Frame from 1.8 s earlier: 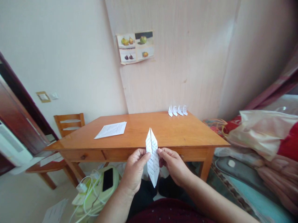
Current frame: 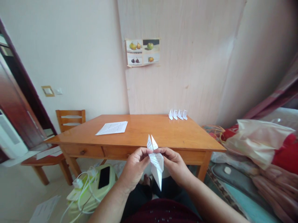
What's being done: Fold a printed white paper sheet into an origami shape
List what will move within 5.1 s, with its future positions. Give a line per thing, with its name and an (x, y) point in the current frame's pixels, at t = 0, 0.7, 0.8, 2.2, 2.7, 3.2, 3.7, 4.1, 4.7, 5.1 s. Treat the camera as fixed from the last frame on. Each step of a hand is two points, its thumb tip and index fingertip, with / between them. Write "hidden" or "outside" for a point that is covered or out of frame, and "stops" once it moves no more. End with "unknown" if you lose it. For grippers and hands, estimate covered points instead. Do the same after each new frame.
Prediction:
folded printed white paper: (156, 161) (154, 159) (154, 159) (150, 162) (151, 163) (150, 164) (150, 166) (151, 168) (148, 167) (148, 168)
left hand: (154, 156)/(153, 153) (152, 155)/(151, 156) (152, 156)/(150, 156) (151, 157)/(151, 153) (151, 158)/(151, 155) (150, 160)/(151, 156) (148, 155)/(149, 158) (149, 154)/(149, 158) (146, 152)/(145, 158) (145, 152)/(144, 158)
right hand: (158, 156)/(155, 153) (156, 154)/(156, 158) (156, 154)/(156, 158) (153, 159)/(153, 159) (152, 159)/(154, 160) (151, 165)/(153, 169) (150, 170)/(152, 173) (151, 170)/(153, 172) (148, 169)/(150, 172) (147, 168)/(148, 171)

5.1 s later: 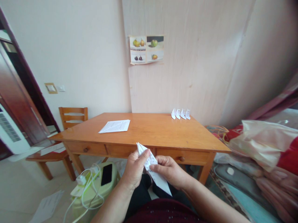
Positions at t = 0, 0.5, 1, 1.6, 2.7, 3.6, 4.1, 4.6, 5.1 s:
folded printed white paper: (152, 167) (151, 166) (147, 163) (146, 149) (146, 167) (145, 154) (145, 154) (146, 154) (153, 146)
left hand: (150, 151)/(148, 157) (148, 150)/(147, 155) (145, 148)/(143, 153) (145, 153)/(145, 155) (144, 157)/(145, 157) (149, 161)/(148, 158) (147, 159)/(150, 158) (149, 161)/(151, 158) (155, 150)/(155, 150)
right hand: (152, 168)/(153, 170) (151, 158)/(155, 169) (145, 163)/(146, 168) (148, 156)/(152, 163) (153, 167)/(144, 162) (148, 162)/(151, 164) (147, 160)/(151, 164) (149, 161)/(154, 161) (151, 147)/(153, 145)

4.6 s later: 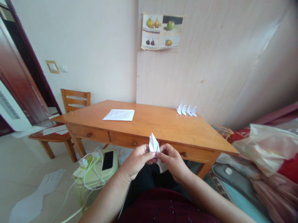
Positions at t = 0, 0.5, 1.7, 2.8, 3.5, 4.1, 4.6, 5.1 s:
folded printed white paper: (154, 146) (160, 139) (174, 114) (171, 117) (170, 124) (170, 120) stops
left hand: (157, 153)/(158, 150) (163, 142)/(163, 143) (170, 118)/(170, 115) (170, 118)/(170, 118) (166, 123)/(167, 123) (167, 125)/(168, 125) (168, 124)/(167, 125) (164, 125)/(166, 125)
right hand: (156, 153)/(161, 154) (159, 139)/(161, 138) (174, 113)/(173, 113) (171, 116)/(170, 114) (172, 127)/(170, 127) (172, 123)/(172, 125) stops

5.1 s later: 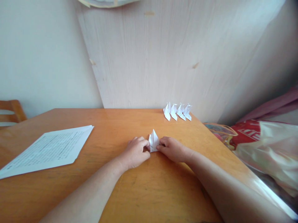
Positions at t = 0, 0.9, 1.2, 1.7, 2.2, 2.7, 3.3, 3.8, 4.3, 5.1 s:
left hand: (145, 153)/(149, 152) (150, 150)/(148, 152) (147, 145)/(148, 151) (151, 148)/(147, 151) (150, 148)/(148, 147) (151, 148)/(153, 145) (151, 149)/(155, 147) stops

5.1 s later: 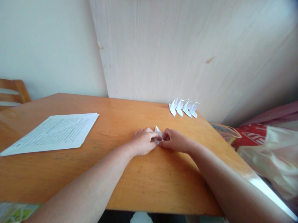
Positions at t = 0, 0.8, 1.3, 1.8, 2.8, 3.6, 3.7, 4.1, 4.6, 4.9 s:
folded printed white paper: (158, 136) (158, 136) (158, 136) (159, 136) (158, 132) (166, 128) (167, 128) (168, 129) stops
left hand: (155, 143)/(161, 141) (155, 141)/(160, 136) (156, 142)/(158, 134) (154, 142)/(159, 141) (154, 135)/(155, 136) (164, 133)/(163, 131) (165, 134)/(164, 132) (165, 135)/(163, 136) (167, 135)/(162, 139) (167, 136)/(162, 140)
right hand: (162, 144)/(165, 142) (159, 142)/(164, 141) (163, 142)/(165, 141) (166, 137)/(165, 136) (166, 131)/(166, 128) (163, 131)/(158, 131) (163, 130)/(159, 131) (165, 129)/(162, 131) (166, 129)/(164, 132) (166, 128)/(164, 133)

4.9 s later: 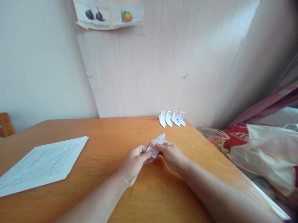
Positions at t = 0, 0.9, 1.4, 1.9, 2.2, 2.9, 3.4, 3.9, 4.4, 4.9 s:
folded printed white paper: (156, 146) (153, 143) (151, 141) (149, 147) (149, 147) (146, 148) (149, 146) stops
left hand: (155, 152)/(152, 156) (151, 149)/(150, 151) (150, 148)/(150, 149) (147, 147)/(146, 151) (148, 147)/(146, 151) (146, 146)/(143, 150) (144, 144)/(147, 144) (144, 146)/(147, 145) (146, 147)/(148, 146) (149, 150)/(148, 152)
right hand: (153, 144)/(152, 148) (161, 135)/(153, 142) (153, 143)/(154, 152) (151, 149)/(153, 157) (151, 150)/(153, 157) (149, 154)/(151, 160) (150, 151)/(152, 157) (151, 152)/(149, 155) (151, 149)/(151, 154) (151, 150)/(153, 155)

